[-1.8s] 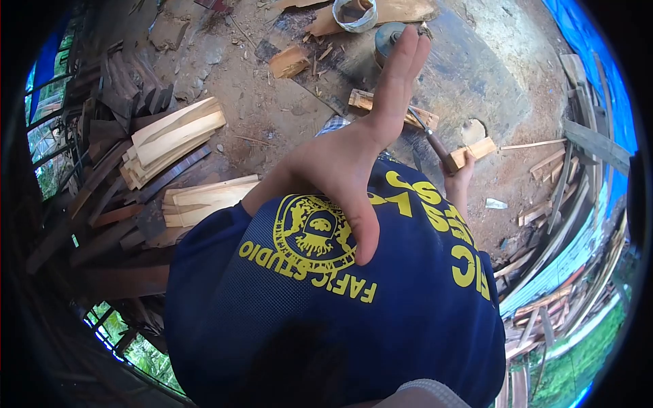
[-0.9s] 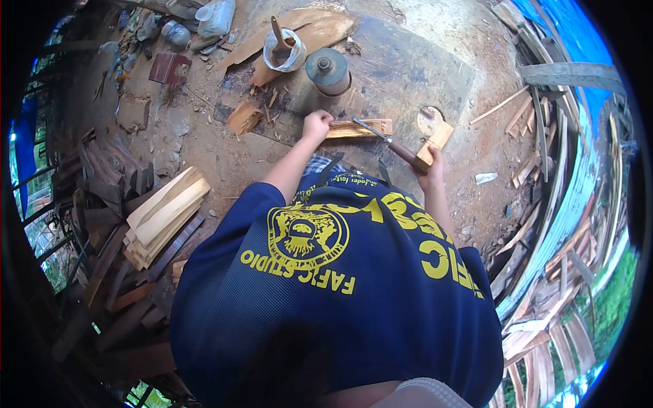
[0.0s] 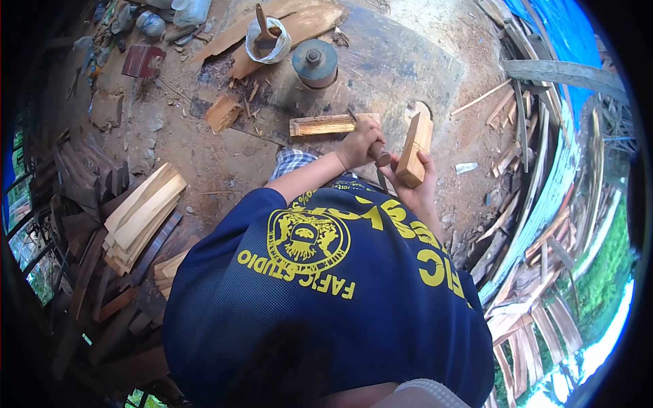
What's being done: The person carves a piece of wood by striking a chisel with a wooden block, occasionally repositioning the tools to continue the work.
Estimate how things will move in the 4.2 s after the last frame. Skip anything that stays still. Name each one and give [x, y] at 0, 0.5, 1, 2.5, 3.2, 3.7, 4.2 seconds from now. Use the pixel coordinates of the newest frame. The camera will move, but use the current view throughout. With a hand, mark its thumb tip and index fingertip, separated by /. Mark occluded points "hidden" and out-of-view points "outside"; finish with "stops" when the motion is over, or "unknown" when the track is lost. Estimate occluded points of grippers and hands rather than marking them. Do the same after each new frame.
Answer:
chisel with brown wooden handle: [371, 145] [289, 84] [325, 93] [323, 99] [337, 101] [333, 104] [338, 107]
rectangular wooden striking block: [414, 150] [399, 155] [393, 164] [390, 164] [364, 84] [342, 87] [344, 91]
left hand: [383, 154]/[384, 139] [306, 77]/[303, 81] [341, 92]/[334, 94] [341, 102]/[335, 103] [352, 104]/[351, 100] [352, 107]/[352, 97] [361, 109]/[359, 99]
right hand: [421, 152]/[403, 151] [398, 165]/[398, 163] [392, 181]/[405, 171] [390, 181]/[401, 174] [363, 134]/[388, 101] [357, 127]/[375, 98] [360, 128]/[375, 109]

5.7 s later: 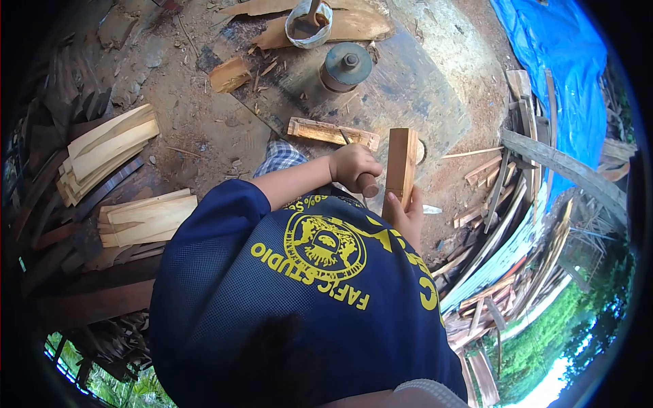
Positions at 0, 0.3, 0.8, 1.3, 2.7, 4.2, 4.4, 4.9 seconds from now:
chisel with brown wooden handle: [359, 169] [358, 169] [357, 167] [361, 150] [361, 162] [351, 176] [353, 176] [355, 161]
rectangular wooden striking block: [401, 168] [401, 169] [397, 168] [378, 149] [389, 172] [382, 191] [392, 191] [397, 184]
left hand: [371, 189]/[366, 176] [370, 188]/[365, 175] [368, 184]/[362, 171] [375, 161]/[370, 150] [372, 175]/[369, 162] [356, 206]/[369, 198] [356, 203]/[365, 194] [368, 176]/[363, 162]
right hand: [391, 194]/[402, 184] [391, 195]/[402, 184] [387, 193]/[398, 183] [382, 190]/[401, 166] [384, 224]/[397, 207] [372, 217]/[388, 206] [377, 217]/[394, 207] [379, 211]/[397, 202]

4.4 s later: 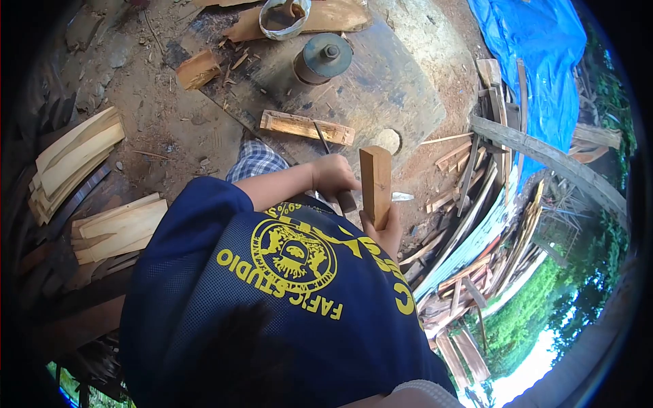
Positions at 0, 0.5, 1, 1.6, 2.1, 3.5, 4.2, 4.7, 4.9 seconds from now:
chisel with brown wooden handle: [334, 171] [338, 157] [351, 145] [343, 148] [349, 129] [345, 156] [349, 152] stops
rectangular wooden striking block: [377, 186] [382, 178] [391, 160] [371, 141] [554, 190] [443, 181] [443, 176] [436, 176] [434, 175]
left hand: [337, 199]/[347, 189] [352, 172]/[346, 158] [364, 157]/[358, 145] [360, 159]/[360, 147] [358, 142]/[358, 132] [359, 166]/[352, 157] [364, 160]/[355, 151] stops
right hand: [363, 213]/[379, 202] [365, 207]/[383, 197] [386, 197]/[406, 184] [349, 175]/[371, 167] [498, 223]/[497, 180] [406, 200]/[424, 192] [406, 199]/[423, 189] stops

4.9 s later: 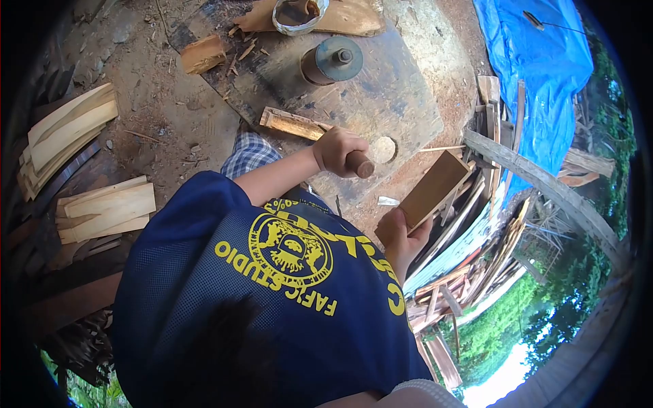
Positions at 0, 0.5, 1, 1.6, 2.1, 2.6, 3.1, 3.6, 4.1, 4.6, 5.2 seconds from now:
chisel with brown wooden handle: [351, 157] [355, 140] [351, 143] [353, 145] [349, 147] [348, 143] [344, 166] [352, 173] [356, 167] [350, 163] [352, 146]
rectangular wooden striking block: [432, 192] [516, 294] [379, 151] [540, 272] [378, 156] [373, 151] [374, 187] [402, 196] [394, 184] [389, 182] [406, 159]
left hand: [365, 166]/[357, 155] [367, 146]/[361, 139] [369, 150]/[369, 141] [370, 154]/[365, 144] [370, 156]/[370, 147] [367, 152]/[366, 143] [365, 179]/[368, 167] [361, 190]/[361, 179] [372, 180]/[361, 166] [367, 174]/[355, 160] [368, 155]/[357, 144]
right hand: [399, 211]/[414, 205] [484, 289]/[483, 246] [361, 188]/[381, 181] [489, 286]/[502, 255] [363, 190]/[385, 183] [358, 185]/[379, 174] [358, 216]/[373, 204] [380, 215]/[391, 207] [373, 207]/[385, 198] [370, 205]/[381, 198] [387, 187]/[402, 178]

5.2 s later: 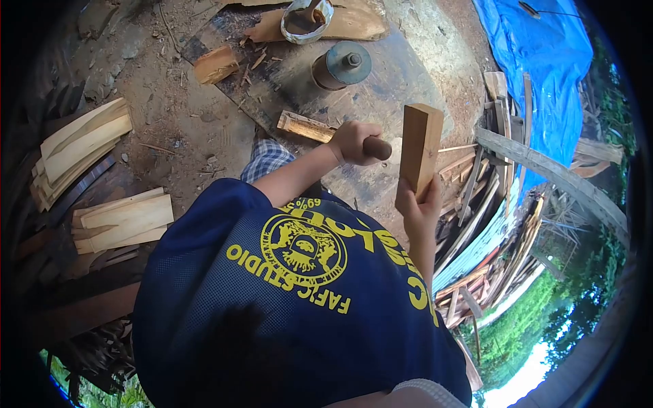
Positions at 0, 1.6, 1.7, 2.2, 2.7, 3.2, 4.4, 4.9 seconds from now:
chisel with brown wooden handle: [367, 145] [366, 148] [349, 156] [367, 174] [367, 169] [366, 169] [376, 146] [377, 147]
rectangular wooden striking block: [419, 153] [420, 158] [369, 168] [400, 188] [405, 185] [406, 183] [410, 147] [483, 228]
left hand: [383, 152]/[372, 143] [376, 159]/[369, 148] [367, 165]/[365, 154] [377, 186]/[377, 175] [377, 178]/[374, 169] [377, 179]/[372, 168] [392, 154]/[384, 144] [388, 152]/[383, 145]
right hand: [404, 181]/[417, 172] [393, 214]/[406, 201] [359, 195]/[379, 189] [381, 212]/[394, 203] [384, 210]/[394, 203] [385, 207]/[397, 197] [414, 191]/[417, 181] [428, 206]/[436, 192]

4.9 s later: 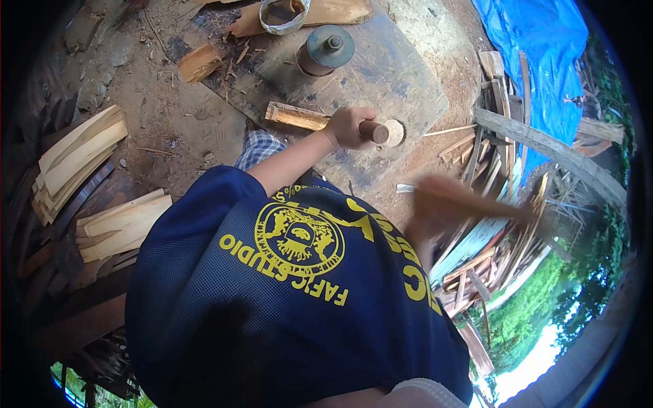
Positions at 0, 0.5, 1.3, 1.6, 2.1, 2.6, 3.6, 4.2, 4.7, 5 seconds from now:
chisel with brown wooden handle: [365, 129] [359, 151] [368, 156] [368, 153] [368, 156] [370, 144] [376, 142] [364, 147] [371, 166] [371, 169]
rectangular wooden striking block: [480, 207] [416, 162] [415, 167] [413, 165] [410, 165] [399, 150] [407, 148] [389, 150] [410, 180] [422, 187]
left hand: [377, 133]/[371, 127] [371, 159]/[366, 151] [377, 163]/[374, 154] [379, 161]/[372, 151] [377, 160]/[371, 152] [384, 147]/[376, 141] [389, 146]/[379, 138] [374, 153]/[374, 144] [376, 176]/[379, 168] [375, 178]/[378, 169]
right hand: [418, 185]/[427, 171] [399, 187]/[409, 181] [401, 190]/[412, 180] [400, 189]/[411, 179] [397, 190]/[407, 182] [387, 178]/[405, 170] [398, 176]/[418, 170] [378, 173]/[393, 168] [393, 201]/[406, 190] [405, 204]/[417, 196]

